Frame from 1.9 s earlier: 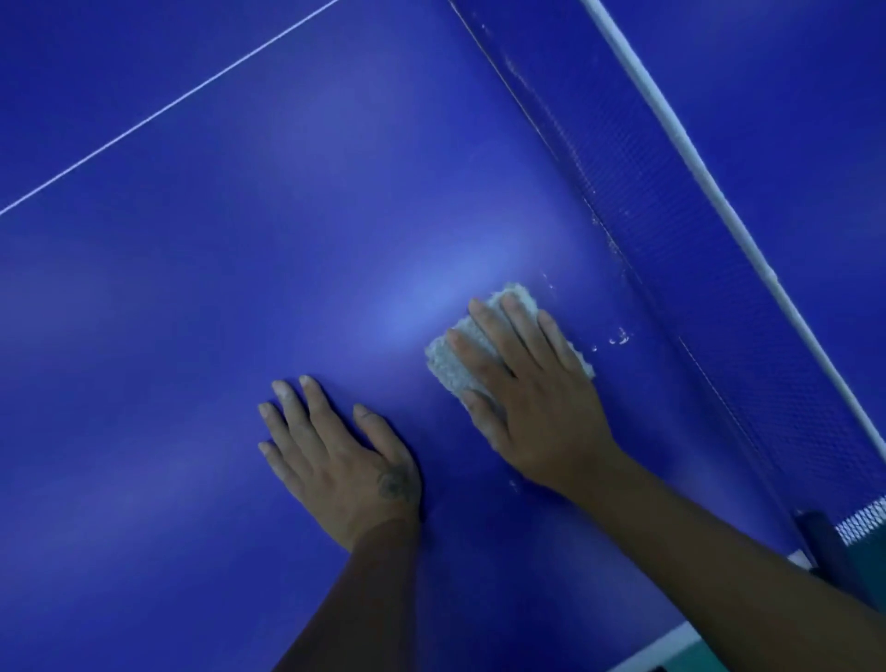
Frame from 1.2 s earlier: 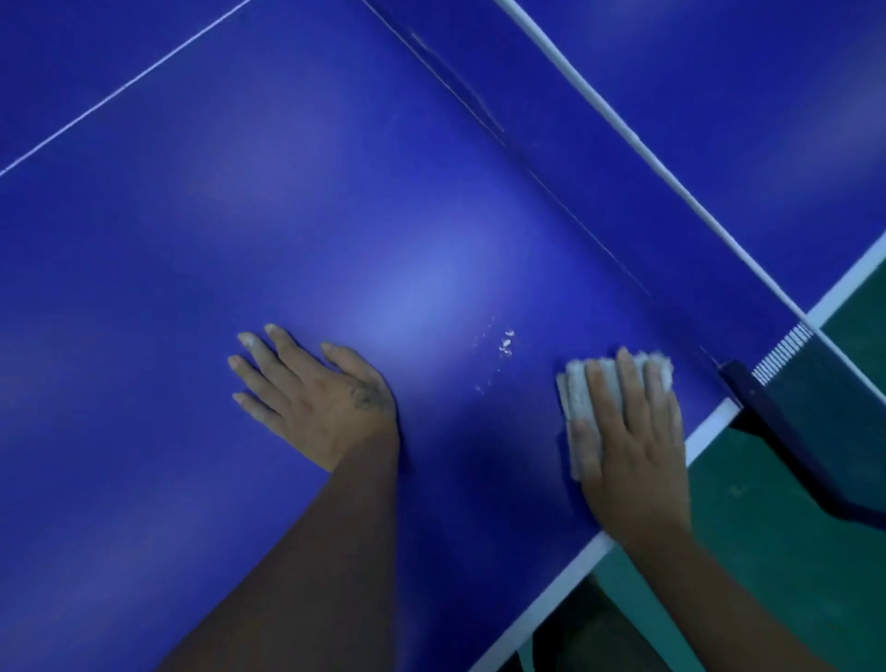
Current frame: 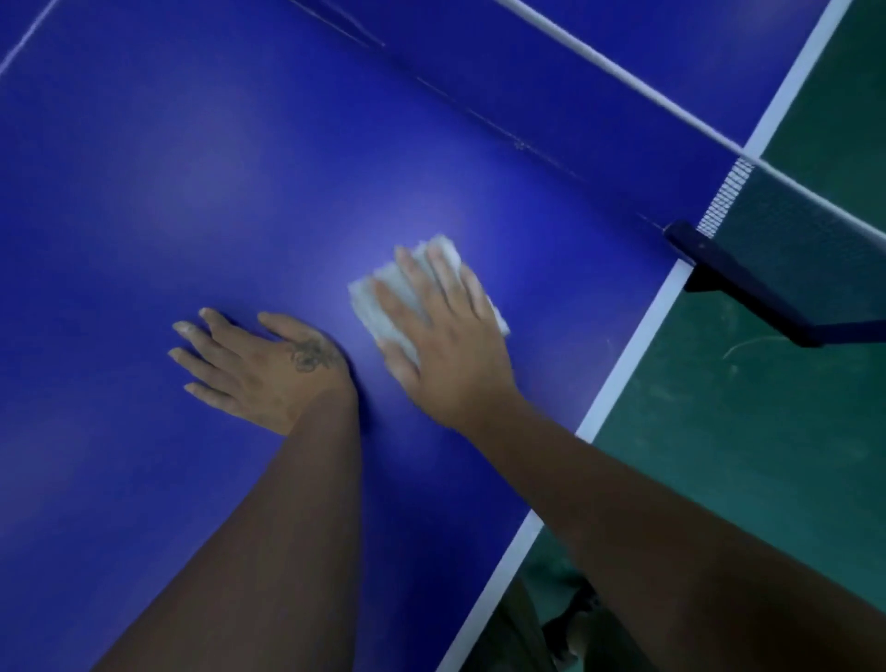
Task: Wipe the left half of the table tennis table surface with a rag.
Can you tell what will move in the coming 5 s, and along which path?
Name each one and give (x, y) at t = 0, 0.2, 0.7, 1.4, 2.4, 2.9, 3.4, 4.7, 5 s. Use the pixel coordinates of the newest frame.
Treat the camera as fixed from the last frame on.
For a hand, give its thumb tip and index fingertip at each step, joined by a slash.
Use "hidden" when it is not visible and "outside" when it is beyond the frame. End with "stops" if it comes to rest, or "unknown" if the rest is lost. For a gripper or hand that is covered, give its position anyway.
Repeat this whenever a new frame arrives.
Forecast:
light grey rag: (424, 305) (606, 344) (582, 304) (532, 220) hidden hidden outside (190, 58) (69, 1)
left hand: (254, 325)/(192, 322) (254, 322)/(192, 320) (369, 267)/(338, 233) (440, 139)/(445, 28) unknown
right hand: (391, 333)/(383, 279) (576, 357)/(584, 305) (544, 330)/(547, 271) (499, 252)/(498, 193) unknown

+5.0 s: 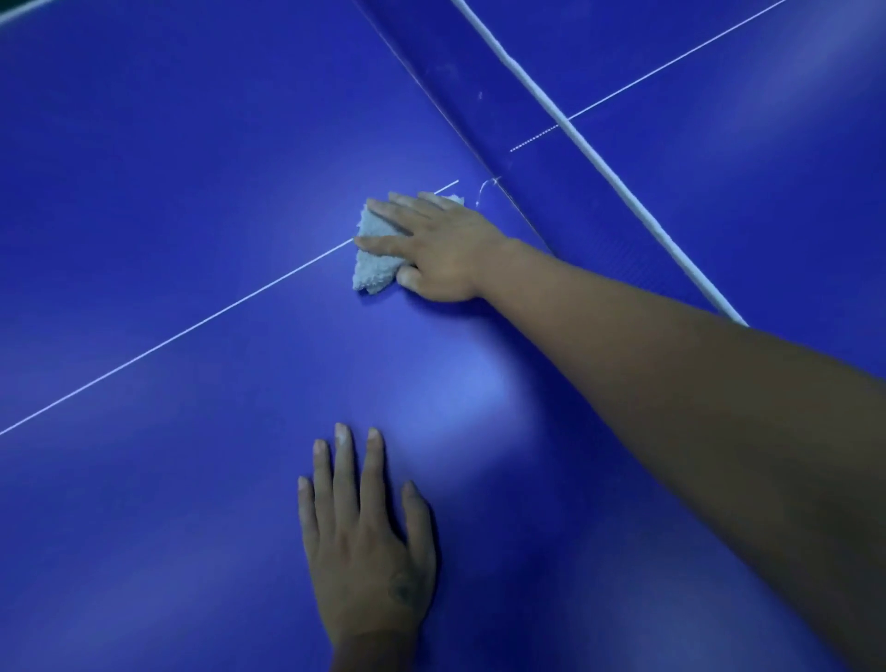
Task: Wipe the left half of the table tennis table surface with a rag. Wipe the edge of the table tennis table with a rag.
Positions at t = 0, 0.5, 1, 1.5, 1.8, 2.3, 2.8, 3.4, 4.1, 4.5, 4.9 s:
light grey rag: (401, 241) (454, 206) (548, 347) outside outside outside outside hidden hidden hidden hidden
left hand: (401, 486)/(363, 434) (400, 484)/(364, 434) (402, 489)/(363, 438) (503, 663)/(463, 586) outside outside outside unknown
right hand: (397, 265)/(356, 233) (454, 227)/(416, 188) (509, 377)/(511, 314) outside/(735, 671) outside outside outside unknown

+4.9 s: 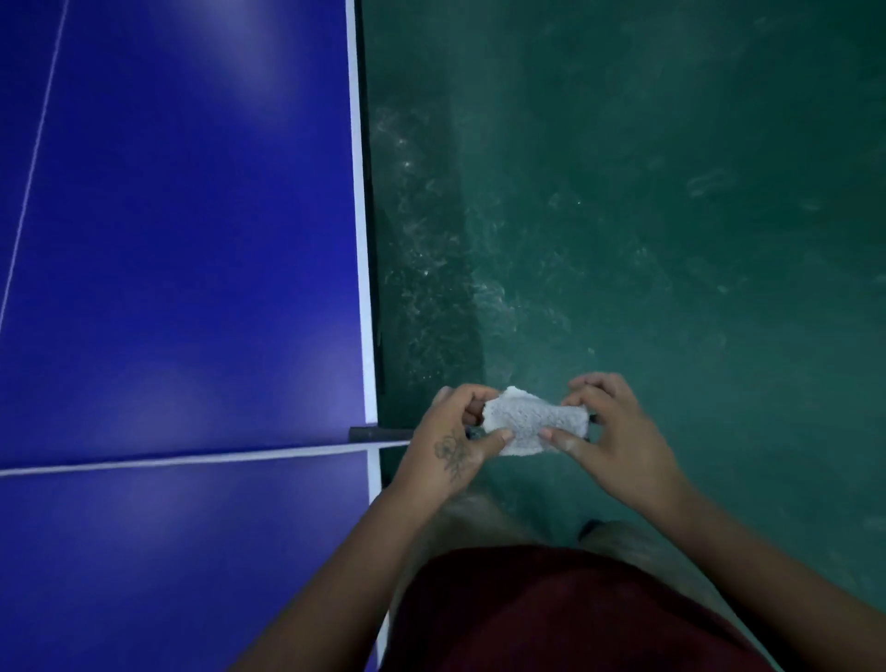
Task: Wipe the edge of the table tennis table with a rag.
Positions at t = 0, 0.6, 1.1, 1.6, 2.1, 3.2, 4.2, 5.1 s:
light grey rag: (532, 421) (440, 351) (384, 356) (372, 379) (368, 366) (364, 273) (363, 219) (363, 188)
left hand: (509, 430)/(498, 397) (332, 348)/(322, 335) (332, 308)/(316, 289) (323, 301)/(306, 281) (322, 303)/(306, 282) (317, 295)/(305, 281) (312, 249)/(295, 233) (323, 181)/(306, 170)
right hand: (544, 436)/(558, 418) (443, 348)/(463, 347) (375, 364)/(385, 360) (374, 379)/(387, 371) (362, 355)/(388, 349) (355, 263)/(353, 278) (349, 209)/(347, 218) (351, 173)/(359, 188)

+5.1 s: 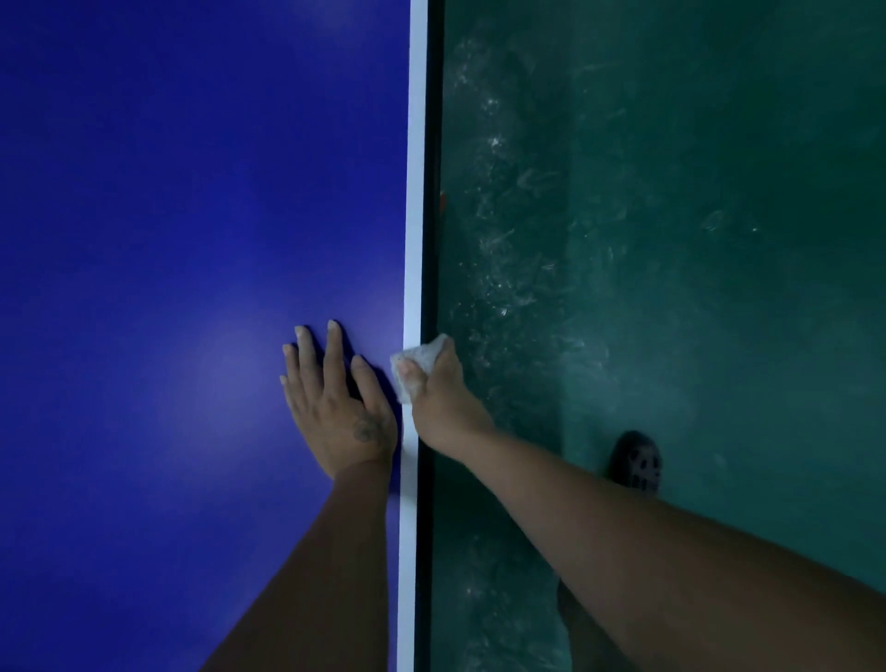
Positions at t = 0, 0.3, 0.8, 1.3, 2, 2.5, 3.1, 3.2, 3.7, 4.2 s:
light grey rag: (419, 366) (414, 256) (413, 199) (411, 169) outside outside outside outside outside outside
left hand: (350, 362)/(324, 330) (349, 359)/(324, 326) (350, 360)/(325, 327) (340, 297)/(322, 267) outside outside outside outside outside outside
right hand: (398, 355)/(414, 348) (397, 238)/(391, 258) (398, 182)/(393, 206) (400, 158)/(397, 193) outside outside outside outside outside outside

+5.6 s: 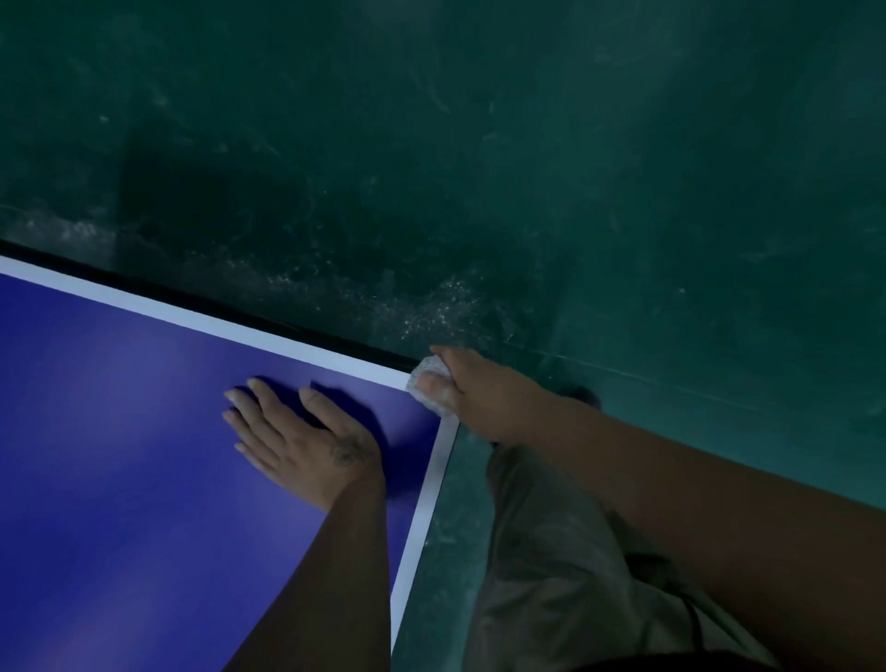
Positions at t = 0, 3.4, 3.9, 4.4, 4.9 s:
light grey rag: (432, 384) (47, 284) (40, 282) outside outside
right hand: (417, 376)/(429, 350) (3, 283)/(73, 274) outside/(55, 285) outside/(20, 274) outside

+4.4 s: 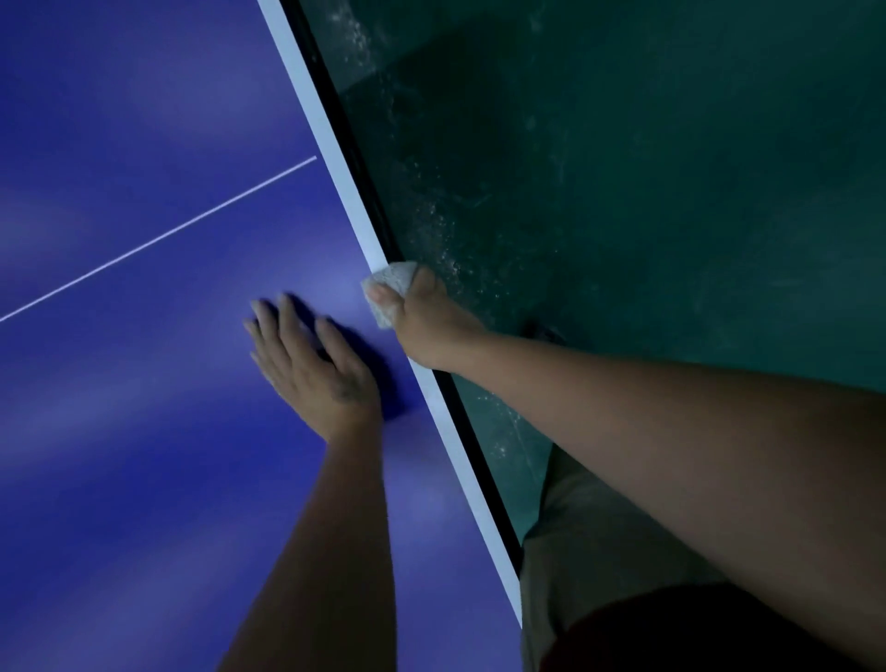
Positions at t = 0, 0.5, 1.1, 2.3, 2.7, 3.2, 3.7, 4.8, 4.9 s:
light grey rag: (390, 290) (338, 173) (323, 141) outside outside outside outside outside outside
left hand: (319, 332)/(284, 309) (280, 297)/(238, 276) (284, 306)/(244, 281) (177, 3)/outside (176, 3)/outside (180, 8)/outside outside outside outside
right hand: (369, 283)/(391, 296) (320, 169)/(331, 186) (301, 133)/(335, 148) outside outside outside outside outside outside

